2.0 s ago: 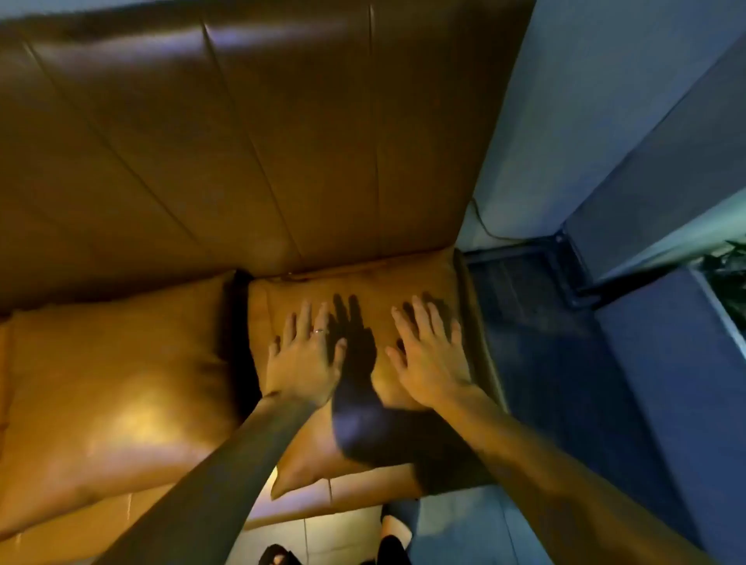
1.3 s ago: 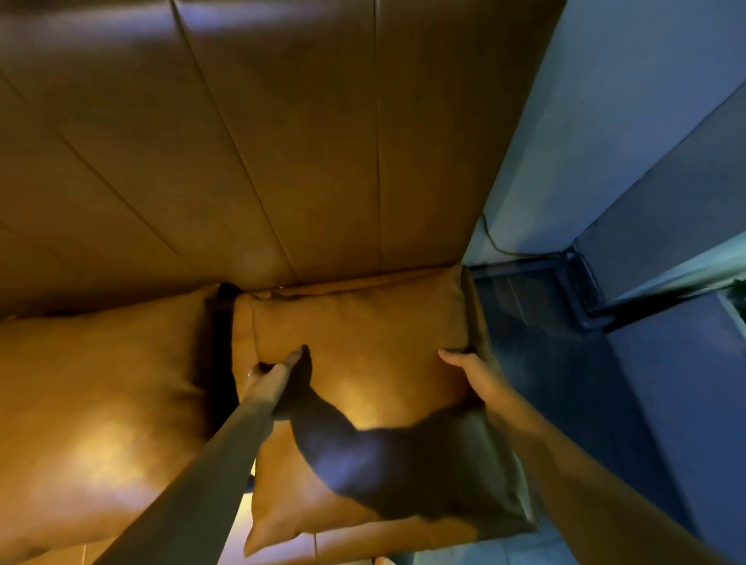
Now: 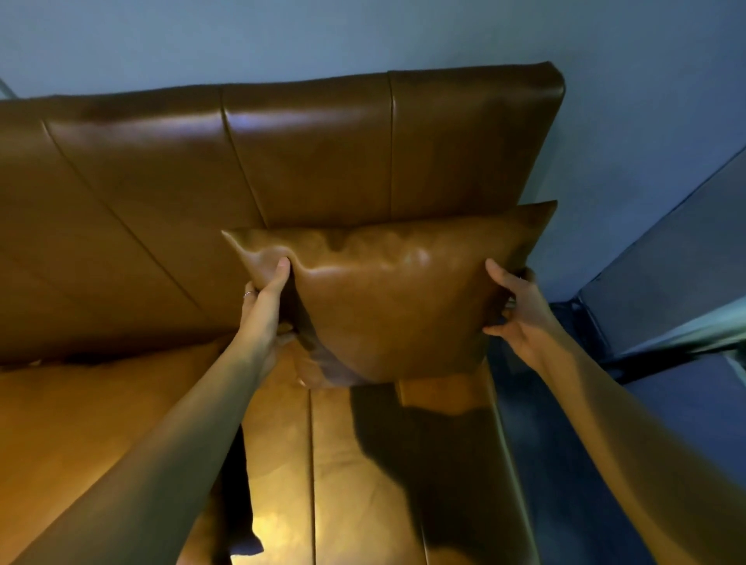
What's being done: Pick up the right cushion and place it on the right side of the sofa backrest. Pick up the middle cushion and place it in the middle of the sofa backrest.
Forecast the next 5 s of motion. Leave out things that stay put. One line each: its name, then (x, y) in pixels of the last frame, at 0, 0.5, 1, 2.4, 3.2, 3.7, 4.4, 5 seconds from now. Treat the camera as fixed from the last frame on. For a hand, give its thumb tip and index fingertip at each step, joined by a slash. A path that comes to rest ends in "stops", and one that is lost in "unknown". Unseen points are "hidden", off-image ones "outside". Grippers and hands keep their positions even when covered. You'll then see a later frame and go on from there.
brown leather cushion: (392, 297) (391, 298) (299, 366) stops
brown leather cushion: (99, 452) (99, 452) (99, 452) (98, 368) (94, 329) (114, 327) (120, 331) (161, 321)
left hand: (284, 263)/(270, 273) (280, 269)/(256, 274) (113, 310)/(104, 299) outside outside outside outside outside
right hand: (483, 266)/(503, 257) (477, 260)/(523, 236) (205, 334)/(214, 279) (146, 334)/(224, 321) (145, 290)/(217, 279) (156, 287)/(226, 277) (126, 296)/(185, 247) outside

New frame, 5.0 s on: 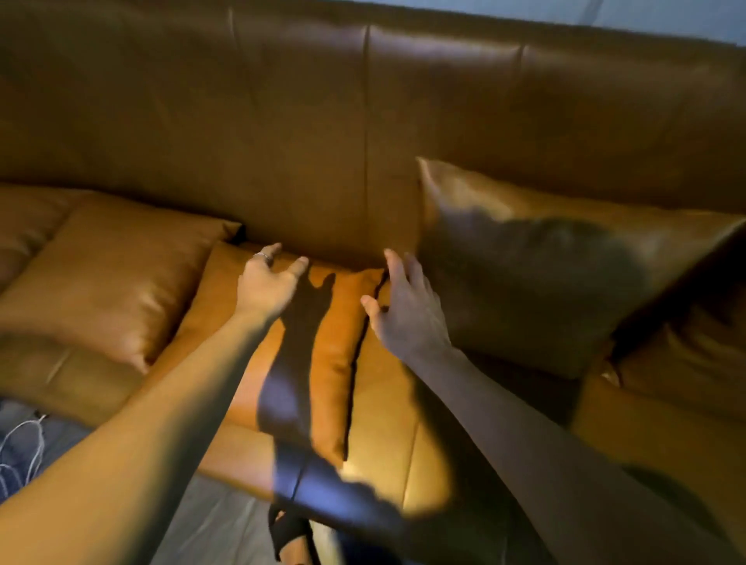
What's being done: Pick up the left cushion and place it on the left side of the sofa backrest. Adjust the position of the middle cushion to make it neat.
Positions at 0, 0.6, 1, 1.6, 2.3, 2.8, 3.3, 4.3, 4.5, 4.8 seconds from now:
brown leather cushion: (280, 352) (277, 340) (271, 311) (279, 218) (285, 220) (298, 224) stops
brown leather cushion: (114, 277) (114, 277) (114, 277) (114, 277) (114, 277) (114, 277) (114, 277) (111, 253) (97, 220) (104, 192)
left hand: (304, 255)/(281, 244) (222, 287)/(201, 289) (218, 239)/(215, 257) (201, 151)/(208, 176) (208, 158)/(200, 182) (173, 192)/(158, 196) (67, 217)/(55, 216) (19, 168)/(34, 202) outside outside/(1, 153)
right hand: (364, 297)/(390, 250) (328, 301)/(363, 312) (325, 301)/(346, 286) (327, 193)/(372, 202) (330, 191)/(378, 203) (298, 195)/(313, 136) (130, 236)/(148, 214) (134, 226)/(173, 224) (117, 203)/(158, 188) (104, 184)/(140, 154)

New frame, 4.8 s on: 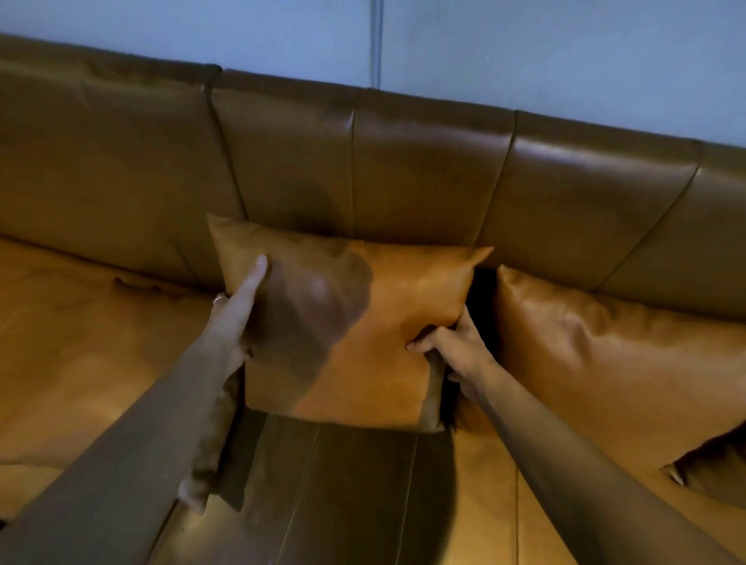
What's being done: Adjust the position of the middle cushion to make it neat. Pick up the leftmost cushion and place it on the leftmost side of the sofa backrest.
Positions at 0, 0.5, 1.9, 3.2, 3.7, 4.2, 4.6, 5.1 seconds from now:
brown leather cushion: (347, 326) (296, 292) (331, 303) (344, 305) stops
brown leather cushion: (99, 379) (99, 379) (99, 379) (99, 379) (126, 381) (91, 288) (111, 244) (120, 246)
left hand: (271, 256)/(242, 287) (221, 231)/(200, 250) (263, 242)/(235, 259) unknown
right hand: (409, 342)/(439, 298) (347, 327)/(389, 280) (386, 330)/(435, 300) (132, 344)/(173, 318) (161, 323)/(214, 323) (129, 306)/(176, 280) (134, 271)/(195, 248) (137, 264)/(200, 244)

